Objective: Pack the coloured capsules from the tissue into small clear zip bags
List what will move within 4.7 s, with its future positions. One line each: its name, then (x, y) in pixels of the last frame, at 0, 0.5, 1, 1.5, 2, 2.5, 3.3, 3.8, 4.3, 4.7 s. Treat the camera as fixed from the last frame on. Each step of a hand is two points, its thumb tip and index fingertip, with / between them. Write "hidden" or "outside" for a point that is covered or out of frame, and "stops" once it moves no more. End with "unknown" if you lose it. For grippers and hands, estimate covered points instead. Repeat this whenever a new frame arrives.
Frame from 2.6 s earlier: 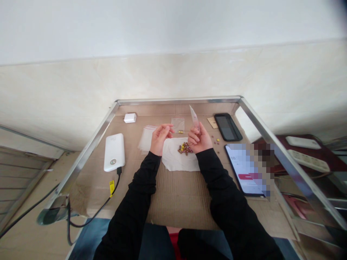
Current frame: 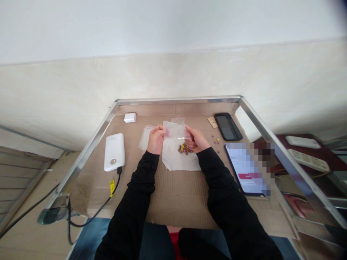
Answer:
small clear zip bag: (175, 131) (177, 146) (180, 139) (158, 131) (145, 135) (150, 138) stops
left hand: (166, 131)/(163, 133) (177, 138)/(172, 134) (174, 138)/(171, 129) (153, 130)/(151, 118) (134, 129)/(135, 127) (145, 126)/(144, 133) (155, 133)/(147, 124) (161, 134)/(156, 126) (163, 132)/(155, 122) (167, 130)/(160, 119)
right hand: (185, 126)/(190, 136) (182, 130)/(188, 139) (191, 123)/(195, 134) (188, 126)/(191, 137) (183, 129)/(188, 138) (183, 128)/(184, 138) (177, 138)/(177, 135) (177, 137)/(178, 134) (179, 137)/(179, 132) (185, 135)/(182, 133)

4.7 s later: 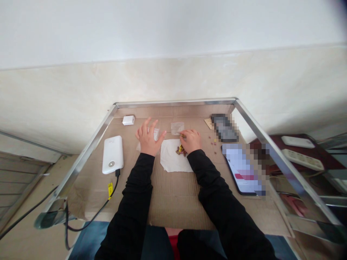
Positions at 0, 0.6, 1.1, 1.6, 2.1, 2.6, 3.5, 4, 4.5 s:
small clear zip bag: (177, 129) (175, 130) (178, 127) (176, 130) (168, 132) (167, 134) (170, 138) (171, 131) (178, 130)
left hand: (165, 132)/(157, 121) (166, 134)/(164, 129) (166, 132)/(168, 129) (169, 135)/(169, 134) (167, 133)/(167, 134) (172, 135)/(171, 137) (170, 140)/(169, 143) (170, 134)/(169, 133) (171, 133)/(172, 132)
right hand: (183, 136)/(180, 134) (184, 134)/(182, 134) (187, 132)/(189, 127) (186, 131)/(189, 127) (187, 128)/(188, 127) (173, 139)/(171, 134) (174, 139)/(174, 140) (182, 131)/(181, 131) (185, 129)/(185, 130)

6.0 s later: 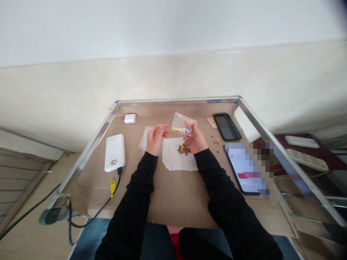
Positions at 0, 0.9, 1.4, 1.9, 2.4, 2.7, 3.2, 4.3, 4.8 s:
small clear zip bag: (183, 125) (176, 132) (177, 130) (188, 123) (176, 132) (178, 134) (171, 133) (174, 134) (160, 146)
left hand: (162, 126)/(168, 127) (168, 129)/(168, 134) (167, 130)/(167, 135) (164, 128)/(173, 126) (167, 130)/(168, 132) (168, 132)/(168, 134) (164, 131)/(163, 131) (160, 126)/(163, 132) (146, 126)/(150, 130)
right hand: (194, 121)/(184, 122) (185, 125)/(187, 137) (189, 123)/(189, 132) (193, 123)/(195, 133) (187, 124)/(187, 135) (190, 123)/(192, 133) (182, 132)/(186, 140) (179, 131)/(178, 133) (164, 145)/(163, 146)

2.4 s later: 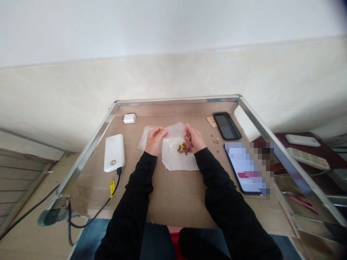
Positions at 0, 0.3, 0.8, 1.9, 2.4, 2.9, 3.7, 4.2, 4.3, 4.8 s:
small clear zip bag: (148, 138) (148, 138) (148, 138) (148, 138) (148, 138) (148, 138) (166, 131) (170, 130) (167, 127) (172, 138)
small clear zip bag: (175, 132) (178, 134) (170, 133) (173, 134) (160, 146) (160, 146) (176, 133) (179, 132) stops
left hand: (167, 130)/(167, 132) (167, 131)/(167, 134) (163, 130)/(162, 131) (159, 126)/(163, 132) (146, 126)/(149, 129) unknown
right hand: (186, 124)/(187, 134) (190, 123)/(192, 133) (181, 131)/(185, 140) (179, 130)/(177, 133) (163, 145)/(163, 146) (160, 149)/(160, 148) (177, 131)/(172, 131) (182, 131)/(178, 130) stops

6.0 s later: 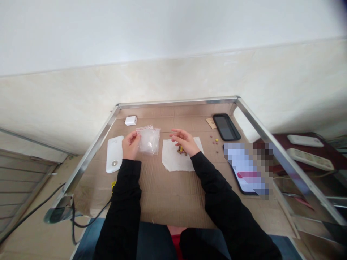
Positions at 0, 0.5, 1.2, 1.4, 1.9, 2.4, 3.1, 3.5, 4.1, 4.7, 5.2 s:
left hand: (141, 134)/(140, 131) (145, 138)/(144, 134) (144, 135)/(141, 132) (146, 135)/(140, 133) (149, 138)/(149, 134) (148, 136)/(145, 134) (151, 136)/(146, 134) (153, 140)/(147, 137) (143, 135)/(143, 136) (146, 135)/(143, 134) (137, 139)/(136, 139)
right hand: (173, 137)/(171, 130) (157, 151)/(157, 138) (148, 148)/(151, 133) (154, 141)/(152, 131) (156, 138)/(156, 130) (201, 132)/(200, 131) stops

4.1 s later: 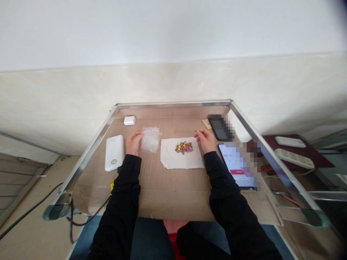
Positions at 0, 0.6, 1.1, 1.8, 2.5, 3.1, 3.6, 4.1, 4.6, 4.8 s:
left hand: (143, 134)/(142, 135) (145, 134)/(143, 133) (137, 138)/(135, 138) (134, 143)/(135, 141) (130, 142)/(132, 139) (130, 141)/(131, 138) (144, 132)/(142, 132) (148, 137)/(145, 134) (149, 141)/(146, 135) (150, 142)/(147, 136)

